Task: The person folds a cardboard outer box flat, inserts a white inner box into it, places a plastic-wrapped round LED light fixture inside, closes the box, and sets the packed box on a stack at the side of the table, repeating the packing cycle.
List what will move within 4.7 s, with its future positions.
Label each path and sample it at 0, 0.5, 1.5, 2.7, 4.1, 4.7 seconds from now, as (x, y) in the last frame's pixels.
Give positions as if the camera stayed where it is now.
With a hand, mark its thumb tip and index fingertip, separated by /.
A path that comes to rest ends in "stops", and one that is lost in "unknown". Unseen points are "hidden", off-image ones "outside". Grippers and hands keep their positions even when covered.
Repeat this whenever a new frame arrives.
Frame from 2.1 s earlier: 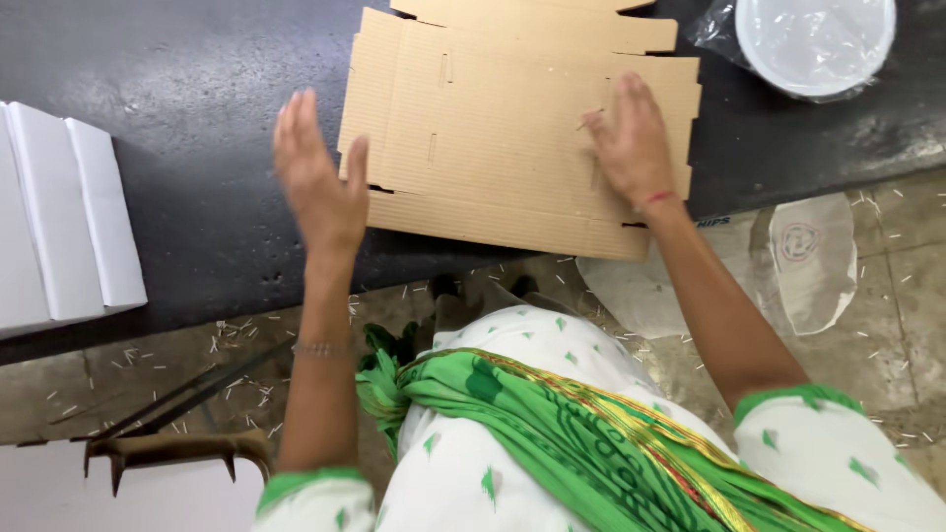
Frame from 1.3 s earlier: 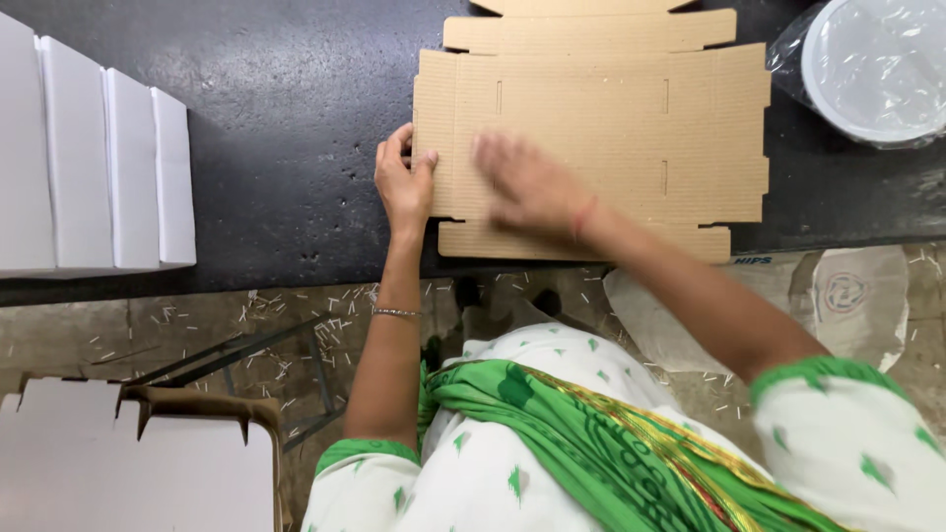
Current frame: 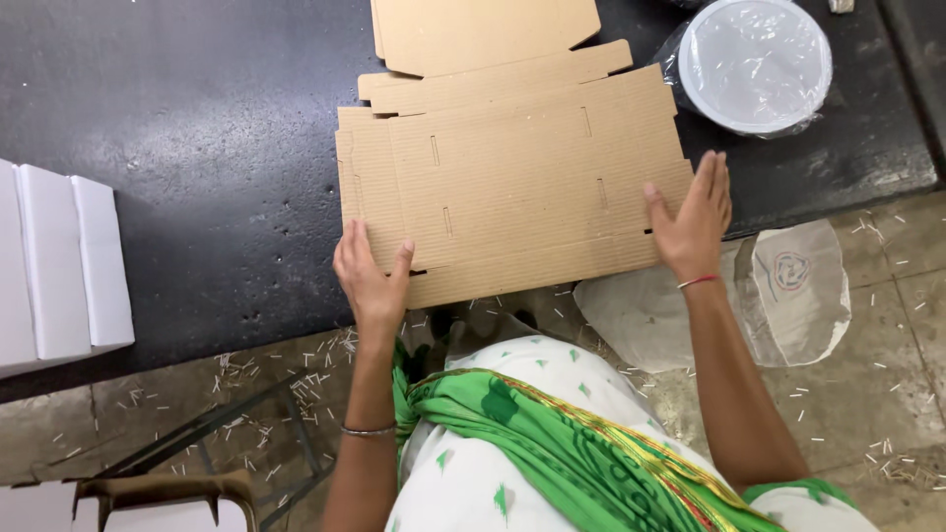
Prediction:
cardboard mailer box, white outside: (514, 155) (476, 146) (478, 145) (485, 135) (485, 140) (489, 115)
left hand: (408, 243)/(355, 218) (325, 235)/(289, 197) (498, 229)/(454, 185) (446, 105)/(431, 73) (435, 233)/(434, 198) (356, 0)/(399, 9)
right hand: (643, 187)/(704, 151) (658, 193)/(679, 160) (489, 220)/(529, 164) (511, 88)/(529, 55) (513, 262)/(497, 233) (534, 217)/(513, 208)

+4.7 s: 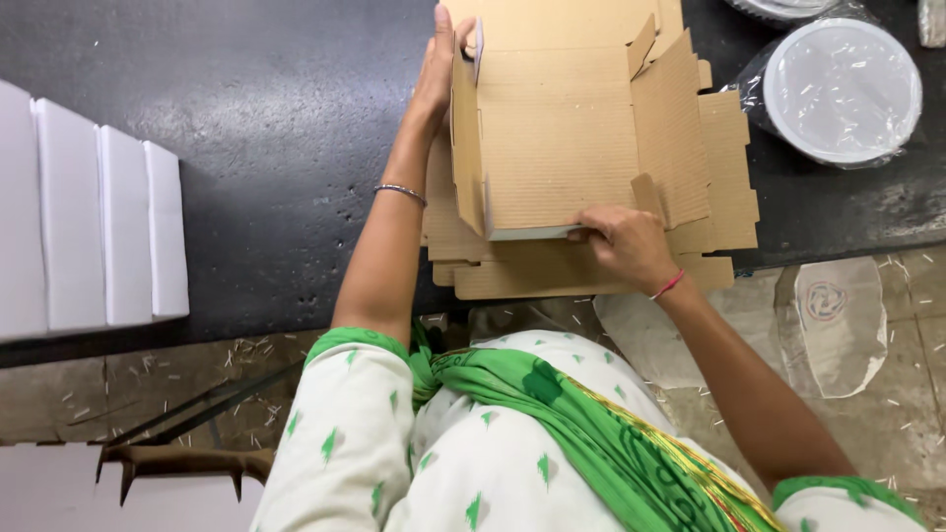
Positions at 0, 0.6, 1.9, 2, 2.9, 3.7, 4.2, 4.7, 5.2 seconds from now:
cardboard mailer box, white outside: (559, 126) (560, 139) (612, 121) (610, 117) (543, 126) (526, 132) (508, 122) (504, 126) (514, 129)
left hand: outside/(473, 7) (465, 57)/(449, 45) (549, 200)/(551, 170) (545, 198)/(544, 176) (621, 241)/(582, 220) (530, 246)/(528, 226) (514, 207)/(504, 194) (539, 211)/(519, 199) (573, 208)/(554, 200)
right hand: (593, 233)/(571, 223) (585, 243)/(562, 228) (584, 222)/(584, 204) (576, 216)/(582, 205) (658, 144)/(639, 135) (634, 187)/(604, 184) (600, 160)/(580, 155) (565, 209)/(559, 166) (583, 181)/(587, 160)

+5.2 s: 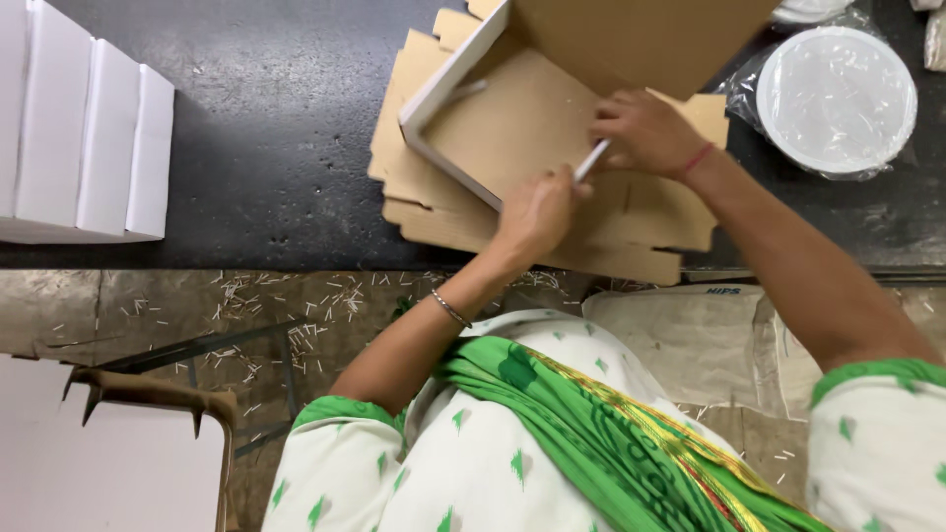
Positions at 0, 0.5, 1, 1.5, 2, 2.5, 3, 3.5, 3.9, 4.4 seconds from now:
cardboard mailer box, white outside: (529, 103) (553, 104) (573, 123) (567, 135) (525, 129) (540, 139) (540, 139) (567, 138) stops
plastic-wrapped round LED light fixture: (835, 100) (835, 100) (835, 100) (835, 100) (835, 100) (793, 118) (904, 100) (557, 127) (561, 157) (558, 161)
small white cardboard scrap strip: (469, 90) (469, 90) (472, 114) (476, 136) hidden hidden hidden hidden hidden hidden
left hand: (581, 194)/(562, 185) (622, 204)/(623, 134) (501, 139)/(484, 90) (486, 143)/(481, 119) (431, 135)/(437, 117) (418, 178)/(384, 153) (389, 177)/(335, 137) (469, 158)/(454, 119) (484, 181)/(479, 138) outside
right hand: (595, 169)/(602, 147) (635, 127)/(629, 108) (518, 135)/(513, 111) (515, 148)/(503, 136) (626, 190)/(610, 187) (843, 137)/(840, 149) (938, 173)/outside (560, 191)/(552, 167) (528, 224)/(527, 209) outside

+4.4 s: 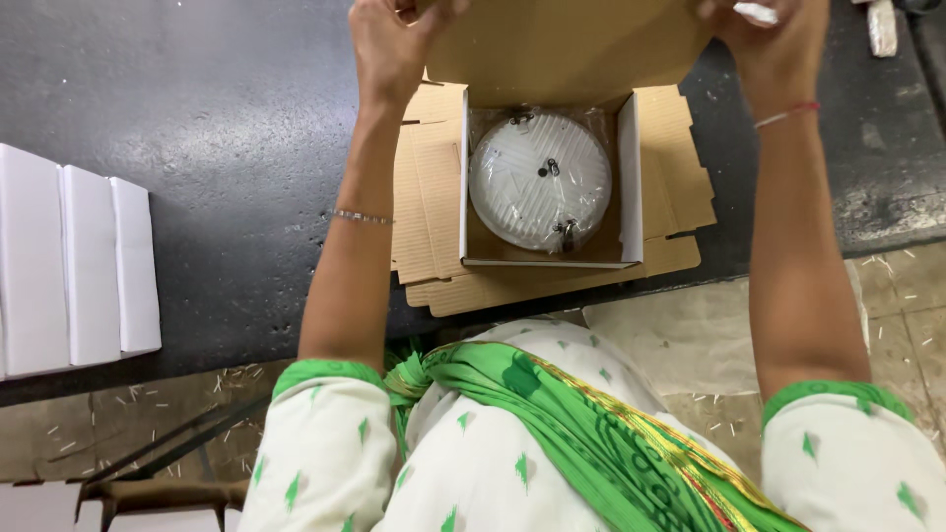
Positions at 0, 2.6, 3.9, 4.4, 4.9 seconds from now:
cardboard mailer box, white outside: (551, 155) (555, 63) (557, 70) (575, 76) (588, 89)
left hand: (456, 2)/(413, 12) outside (455, 64)/(441, 57) (480, 124)/(459, 80) (467, 184)/(472, 112)

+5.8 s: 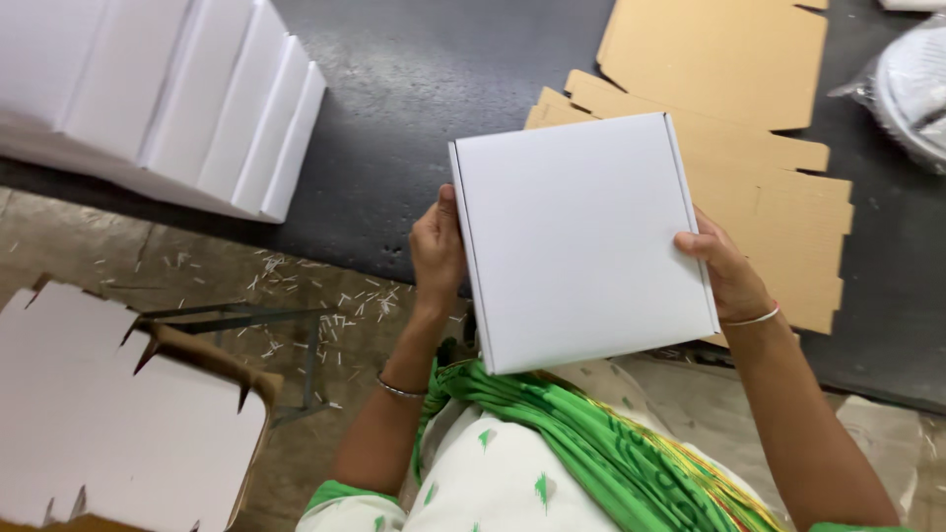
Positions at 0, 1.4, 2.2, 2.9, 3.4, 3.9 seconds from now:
cardboard mailer box, white outside: (582, 241) (125, 38) hidden hidden hidden hidden
cardboard mailer box, white outside: (717, 192) (717, 192) (717, 193) (675, 191) (664, 201) (668, 191)
left hand: (447, 196)/(472, 229) (163, 131)/(59, 139) (503, 224)/(485, 199) (634, 280)/(611, 217) (576, 122)/(547, 122) (602, 146)/(602, 102)
right hand: (683, 237)/(649, 199) (705, 232)/(709, 223) (842, 286)/(856, 260) (629, 268)/(678, 231) (767, 152)/(733, 167) (707, 160)/(753, 131)

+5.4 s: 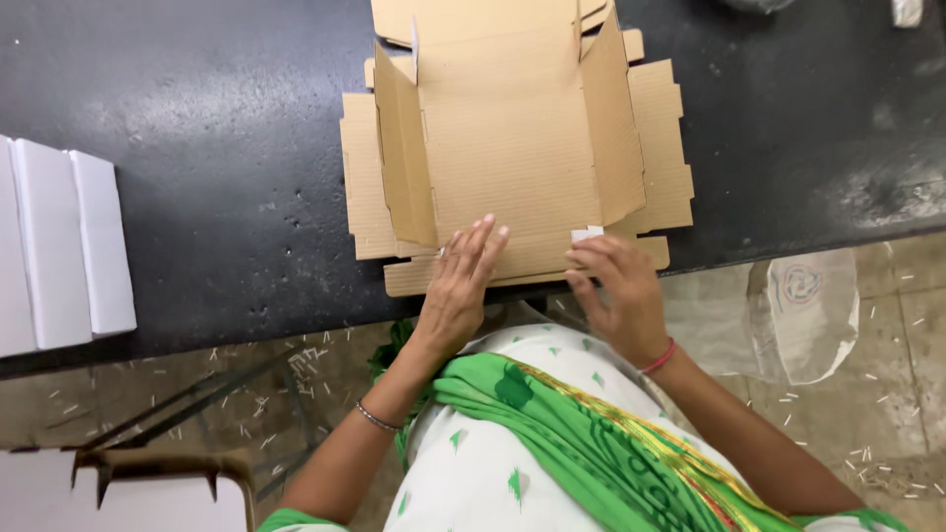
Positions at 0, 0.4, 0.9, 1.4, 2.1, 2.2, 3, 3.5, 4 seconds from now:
cardboard mailer box, white outside: (507, 140) (514, 123) (519, 115) (524, 121) (527, 114) (532, 109) (531, 121) (532, 90) (524, 112)
left hand: (483, 270)/(496, 226) (474, 204)/(472, 173) (341, 6)/(395, 7) (392, 32)/(423, 52) (444, 98)/(414, 68) (443, 99)/(409, 70) (464, 199)/(486, 183) (498, 183)/(483, 167) (424, 133)/(443, 117)
right hand: (566, 278)/(568, 256) (539, 259)/(522, 229) (562, 222)/(546, 215) (557, 227)/(534, 220) (498, 223)/(510, 191) (466, 219)/(489, 173) (557, 230)/(548, 207) (536, 202)/(539, 190) (503, 223)/(501, 206)

